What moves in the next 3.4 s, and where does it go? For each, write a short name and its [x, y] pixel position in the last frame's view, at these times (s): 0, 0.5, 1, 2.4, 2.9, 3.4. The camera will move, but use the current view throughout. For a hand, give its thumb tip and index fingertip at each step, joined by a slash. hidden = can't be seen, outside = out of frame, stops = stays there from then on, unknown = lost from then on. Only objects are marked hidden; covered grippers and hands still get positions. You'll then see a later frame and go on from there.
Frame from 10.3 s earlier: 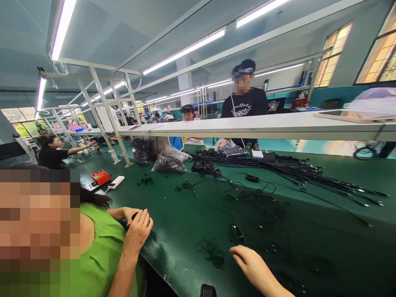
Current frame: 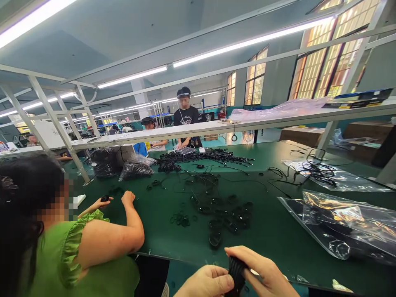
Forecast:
coiled black cable: [236, 276] [242, 294] [229, 290] [237, 269] [242, 233] [245, 208]
right hand: [244, 264]/[224, 253] [258, 286]/[230, 268] [237, 277]/[218, 263] [252, 266]/[229, 251] unknown

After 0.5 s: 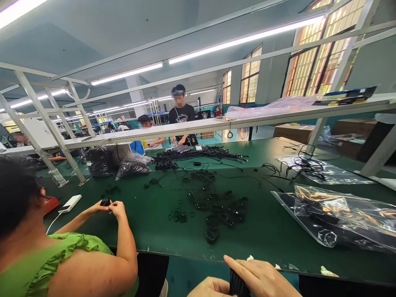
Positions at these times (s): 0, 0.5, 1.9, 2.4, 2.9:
coiled black cable: [238, 284] [226, 281] [233, 261] [238, 226] [240, 202]
right hand: [253, 275]/[227, 260] [234, 268]/[215, 256] [248, 257]/[226, 244] unknown

